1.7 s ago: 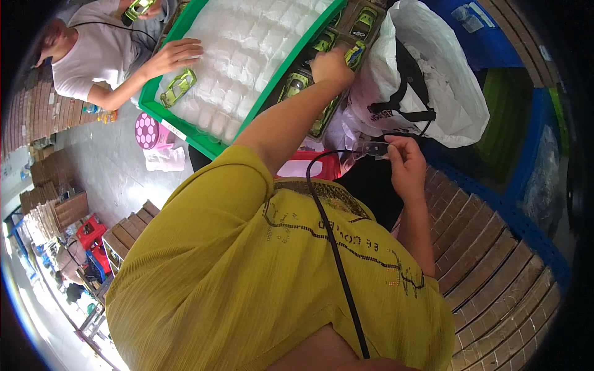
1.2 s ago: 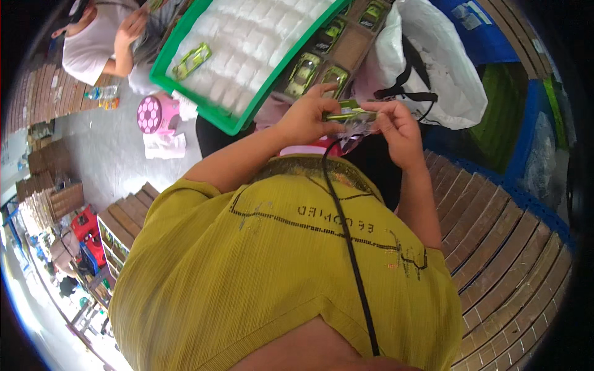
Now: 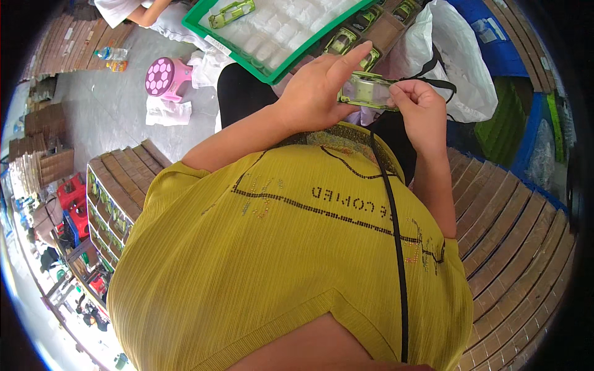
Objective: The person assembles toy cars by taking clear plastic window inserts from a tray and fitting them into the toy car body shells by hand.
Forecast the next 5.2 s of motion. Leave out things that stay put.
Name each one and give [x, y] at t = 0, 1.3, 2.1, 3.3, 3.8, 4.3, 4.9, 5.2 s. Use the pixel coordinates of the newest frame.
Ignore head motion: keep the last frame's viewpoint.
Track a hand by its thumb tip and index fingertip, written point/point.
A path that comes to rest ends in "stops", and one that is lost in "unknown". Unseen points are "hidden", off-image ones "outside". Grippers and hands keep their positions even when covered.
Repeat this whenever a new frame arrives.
green toy car body shell: [368, 92] [376, 87] [372, 77] [391, 83] [350, 35] [276, 40] [268, 57] [259, 58]
green toy car body shell: [232, 13] [232, 13] [232, 13] [232, 13] [241, 7] [235, 8] [199, 26] [190, 25]
clear plastic window insert: [371, 91] [374, 87] [372, 74] [394, 84] [354, 34] [279, 30] [270, 45] [260, 45]
left hand: [355, 105]/[368, 45] [365, 97]/[375, 57] [359, 66]/[352, 55] [316, 48]/[313, 45] [239, 21]/[229, 13] [254, 37]/[230, 14] [232, 53]/[200, 24] [228, 53]/[197, 24]
right hand: [393, 88]/[393, 89] [386, 83]/[394, 77] [381, 76]/[393, 62] [411, 82]/[411, 72] [374, 21]/[371, 13] outside outside outside

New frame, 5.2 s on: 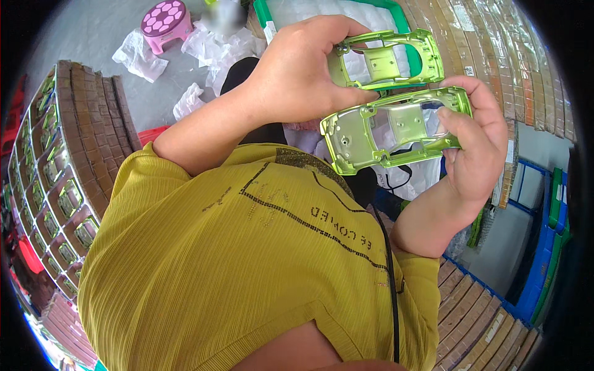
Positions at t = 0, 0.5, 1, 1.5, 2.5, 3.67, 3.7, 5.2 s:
green toy car body shell: [396, 129] [397, 124] [396, 122] [398, 128] [334, 51] [324, 15] [324, 15] [365, 14]
green toy car body shell: [387, 60] [387, 60] [388, 61] [388, 63] [324, 6] outside outside outside
clear plastic window insert: [407, 124] [407, 119] [406, 118] [406, 124] hidden hidden hidden [372, 20]
left hand: [366, 94]/[361, 44] [361, 88]/[363, 41] [361, 88]/[363, 43] [368, 93]/[367, 43] [317, 29]/[307, 4] [300, 7]/outside [300, 6]/outside [333, 8]/outside
right hand: [448, 110]/[446, 79] [452, 107]/[447, 74] [449, 105]/[443, 75] [449, 110]/[445, 77] [355, 40]/[339, 16] [333, 5]/outside [333, 5]/outside [390, 12]/outside

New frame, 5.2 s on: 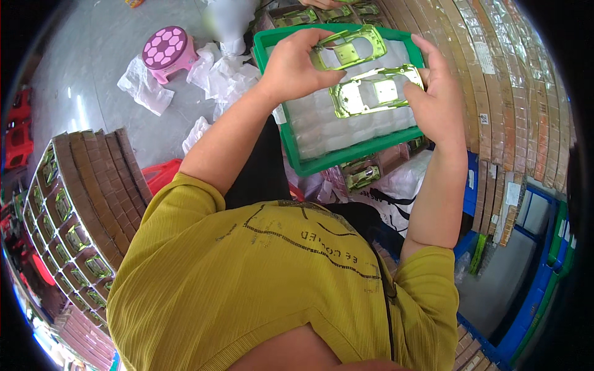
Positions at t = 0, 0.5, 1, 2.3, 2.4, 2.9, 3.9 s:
green toy car body shell: [377, 91] [376, 156] [406, 215] [387, 143] [382, 139] [390, 153] [400, 163]
green toy car body shell: [349, 49] [313, 56] [302, 51] hidden hidden [308, 49] [359, 178]
clear plastic window insert: [384, 91] [381, 157] [407, 215] hidden hidden hidden hidden
green plastic tray with white lining: [345, 97] [345, 97] [345, 97] [353, 92] [350, 90] [351, 84] [351, 84]
left hand: [340, 73]/[330, 39] [304, 68]/[300, 52] [296, 94]/[293, 78] [269, 110]/[247, 98] [270, 111]/[252, 103] [293, 75]/[290, 58] [333, 177]/[338, 174]
right hand: [406, 82]/[413, 45] [403, 155]/[412, 122] [417, 224]/[423, 217] [384, 138]/[388, 134] [378, 137]/[387, 130] [381, 153]/[388, 149] [368, 158]/[358, 156]

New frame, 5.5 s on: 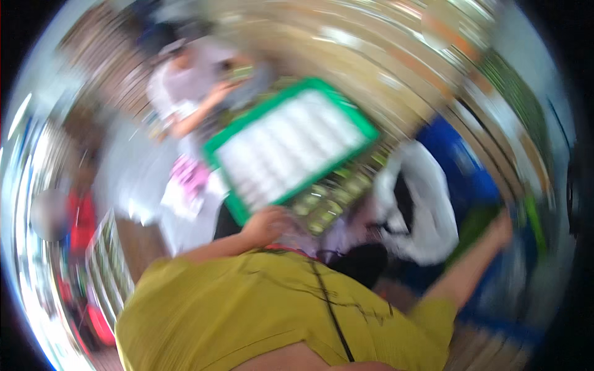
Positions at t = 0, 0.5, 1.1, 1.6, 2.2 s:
green toy car body shell: hidden [390, 127] hidden hidden [460, 203]
left hand: [284, 227]/[287, 223] [205, 232]/[201, 225] unknown
right hand: [502, 213]/[503, 211] [406, 150]/[406, 153] [376, 134]/[379, 143] [383, 142]/[380, 145] [457, 221]/[456, 216]

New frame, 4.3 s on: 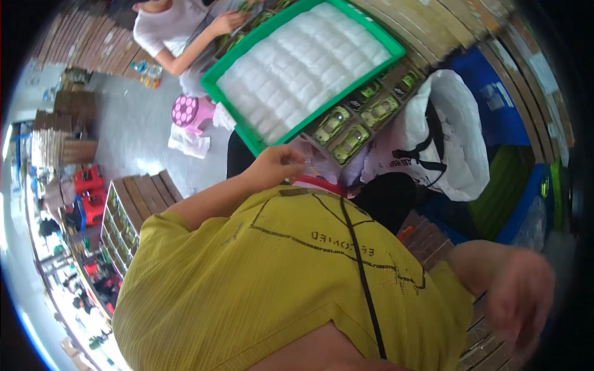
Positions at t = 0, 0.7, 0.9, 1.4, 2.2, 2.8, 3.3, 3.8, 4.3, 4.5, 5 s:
green plastic tray with white lining: [302, 72] [302, 72] [302, 72] [302, 72] [302, 72] [255, 118] [227, 143] [225, 149] stops
left hand: [299, 169]/[299, 162] [284, 115]/[283, 110] [282, 114]/[280, 111] [280, 140]/[284, 131] [264, 131]/[264, 120] [201, 175]/[207, 168] [197, 216]/[204, 205] [204, 209]/[208, 205] [206, 206]/[206, 199] stops
right hand: [529, 280]/[531, 272] [365, 146]/[368, 145] [359, 147]/[363, 146] [342, 150]/[346, 147] [341, 143]/[345, 142] [328, 128]/[332, 125] [262, 140]/[297, 115] [238, 170]/[243, 165] [230, 207]/[236, 198] [233, 208]/[239, 201] [228, 210]/[234, 201]

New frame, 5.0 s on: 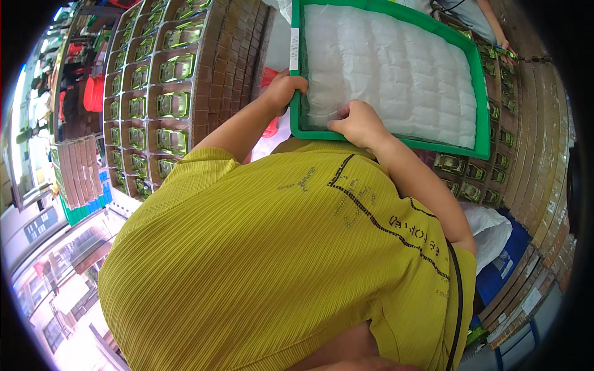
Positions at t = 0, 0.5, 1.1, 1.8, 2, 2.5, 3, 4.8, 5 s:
green plastic tray with white lining: [388, 76] [390, 78] [392, 79] [392, 79] [391, 78] [392, 79] [392, 79] [372, 70] [372, 71]
clear plastic window insert: hidden hidden hidden hidden hidden [330, 118] [342, 119] [493, 149] [481, 144]
left hand: [306, 89]/[312, 80] [308, 89]/[313, 81] [309, 88]/[313, 81] [309, 88]/[314, 81] [309, 88]/[314, 80] [308, 88]/[314, 79] [311, 88]/[315, 81] [254, 100]/[260, 96] [257, 103]/[259, 104]
right hand: [334, 125]/[341, 121] [334, 126]/[342, 120] [340, 128]/[346, 119] [331, 123]/[342, 111] [332, 124]/[339, 109] [334, 126]/[334, 111] [348, 126]/[345, 115] [495, 161]/[494, 155] [484, 144]/[486, 144]

